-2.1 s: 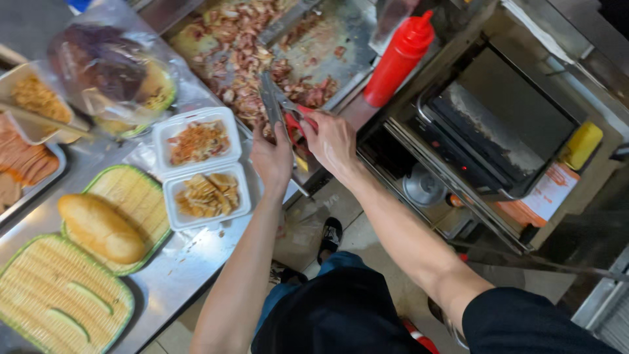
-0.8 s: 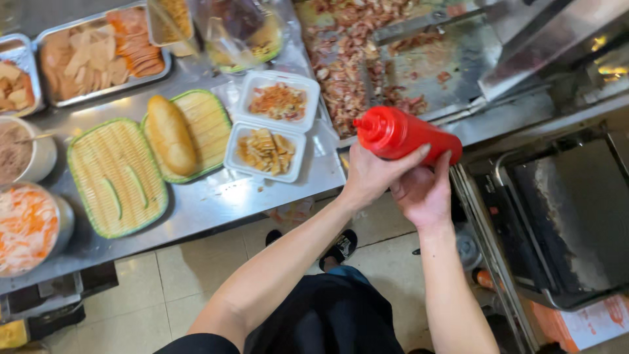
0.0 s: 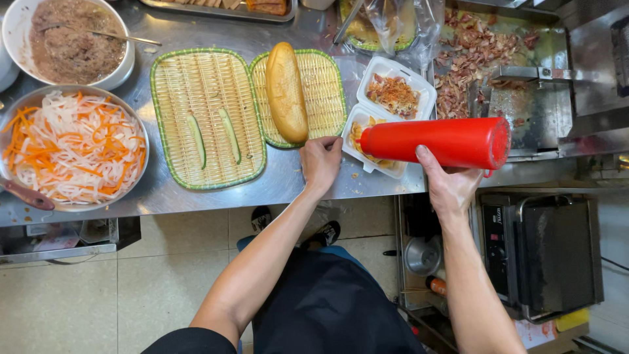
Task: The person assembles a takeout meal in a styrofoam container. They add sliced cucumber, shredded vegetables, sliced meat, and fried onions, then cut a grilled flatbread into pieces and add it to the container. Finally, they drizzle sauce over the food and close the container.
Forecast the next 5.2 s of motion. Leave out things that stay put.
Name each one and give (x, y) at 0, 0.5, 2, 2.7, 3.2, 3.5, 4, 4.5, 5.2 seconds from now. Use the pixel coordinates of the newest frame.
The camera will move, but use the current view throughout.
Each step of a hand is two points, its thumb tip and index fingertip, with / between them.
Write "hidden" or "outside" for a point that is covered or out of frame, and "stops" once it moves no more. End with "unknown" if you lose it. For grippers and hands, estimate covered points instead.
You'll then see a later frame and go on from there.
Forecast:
red squeeze bottle: (432, 143) (465, 146) (577, 165) outside outside stops
red squeeze bottle: hidden hidden hidden hidden hidden hidden outside outside (534, 242)
left hand: (338, 139)/(336, 138) (339, 139)/(339, 140) (605, 190)/(580, 145) (574, 185)/(566, 173) (417, 128)/(414, 132) (524, 197)/(521, 203) outside outside (557, 284)/(546, 239)
right hand: (423, 148)/(450, 133) (452, 149)/(482, 135) (555, 189)/(518, 184) (589, 174)/outside (529, 166)/(549, 158) (584, 245)/(603, 242) outside outside (582, 251)/(537, 226)

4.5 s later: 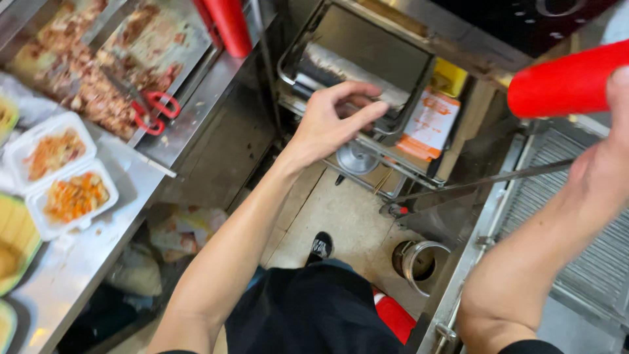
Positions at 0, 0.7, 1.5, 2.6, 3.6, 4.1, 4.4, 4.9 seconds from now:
red squeeze bottle: (570, 84) (116, 167) (42, 199) (46, 149) (144, 134) (202, 66) (491, 89) outside
left hand: (380, 115)/(379, 96) (116, 191)/(77, 170) (75, 243)/(84, 238) (73, 245)/(82, 239) (96, 209)/(119, 208) (219, 95)/(187, 58) (490, 134)/(467, 52) (449, 124)/(447, 115)
right hand: (585, 76)/(616, 55) (132, 134)/(125, 146) (39, 221)/(33, 195) (33, 172)/(36, 141) (132, 123)/(144, 122) (261, 114)/(276, 108) (438, 141)/(476, 103) outside

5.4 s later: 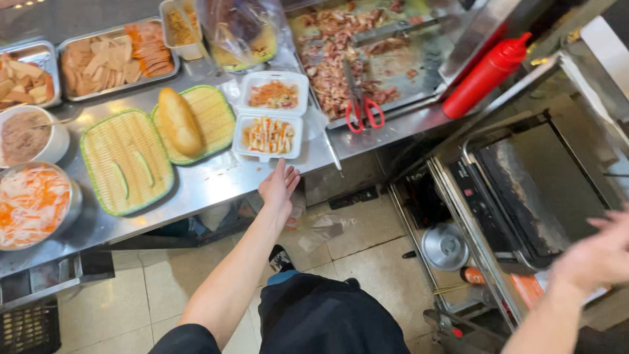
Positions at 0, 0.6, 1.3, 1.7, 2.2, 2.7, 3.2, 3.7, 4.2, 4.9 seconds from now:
styrofoam box with meat and flatbread: (271, 115) (270, 143) (255, 127) (258, 93) (260, 104) (266, 114) (297, 96) (280, 100) (275, 94) (251, 84)
clear plastic bag: (314, 128) (314, 128) (314, 128) (314, 128) (314, 128) (314, 128) (314, 128) (275, 146) (249, 148) (189, 138)
left hand: (283, 160)/(288, 166) (241, 182)/(249, 182) (196, 163)/(205, 156) (210, 126)/(224, 109) (236, 113)/(257, 98) (253, 125)/(268, 114) (242, 151)/(227, 151) (245, 133)/(250, 136) (213, 134)/(219, 137) (168, 121)/(175, 128)
right hand: outside (304, 112)/(304, 97) (299, 97)/(294, 97) (293, 57)/(289, 47) (251, 96)/(250, 81) (267, 109)/(280, 84) (300, 91)/(308, 87) (284, 95)/(300, 90) (275, 95)/(296, 72) (182, 102)/(177, 89)

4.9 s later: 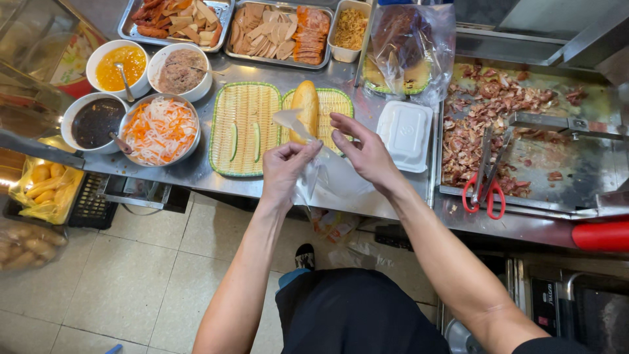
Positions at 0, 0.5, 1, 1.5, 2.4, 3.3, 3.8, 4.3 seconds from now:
styrofoam box with meat and flatbread: (404, 136) (404, 136) (404, 136) (404, 136) (414, 149) (409, 136) (382, 136) hidden
clear plastic bag: (324, 167) (305, 196) (296, 164) (320, 139) (350, 130) (416, 145) (375, 139) (346, 149)
left hand: (314, 146)/(316, 152) (301, 155)/(296, 165) (257, 122)/(251, 130) (251, 148)/(241, 145) (316, 107)/(315, 94) (395, 186)/(377, 149) (363, 137)/(356, 118) (353, 141)/(354, 134)
right hand: (336, 135)/(334, 118) (304, 174)/(311, 169) (347, 170)/(365, 122) (398, 127)/(401, 102) (427, 160)/(417, 152) (399, 148)/(394, 148) (394, 115)/(389, 110) outside

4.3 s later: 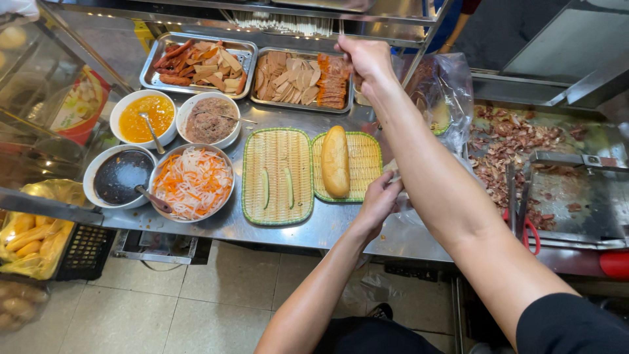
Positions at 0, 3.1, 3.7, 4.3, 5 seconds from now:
clear plastic bag: (374, 287) (374, 287) (374, 287) (378, 301) (472, 255)
left hand: (405, 179)/(399, 172) (567, 156)/(560, 164) (418, 327)/(420, 316) (409, 316)/(404, 321) (501, 253)/(494, 247)
right hand: (340, 37)/(338, 49) (592, 336)/(562, 336) (395, 320)/(395, 317) (402, 311)/(402, 309) (506, 294)/(505, 280)

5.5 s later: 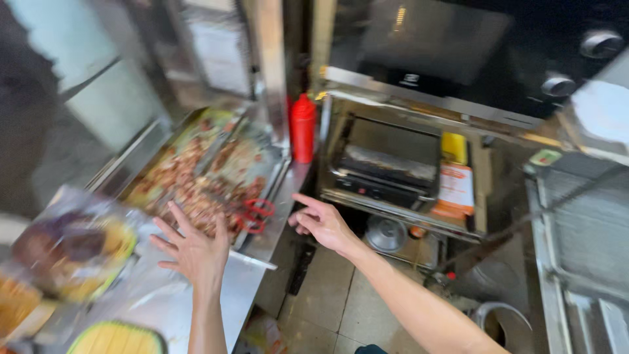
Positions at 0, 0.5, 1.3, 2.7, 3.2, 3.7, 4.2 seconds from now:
styrofoam box with vegetables: (603, 113) (603, 113) (567, 168) (120, 315) (107, 316) (87, 327) outside
left hand: (225, 219)/(173, 208) (490, 162)/(482, 167) (555, 151)/(572, 145) outside outside outside outside
right hand: (300, 217)/(294, 200) outside outside/(621, 126) (150, 282)/(143, 305) (126, 271)/(123, 282) (102, 286)/(96, 293) (95, 341)/(91, 349)

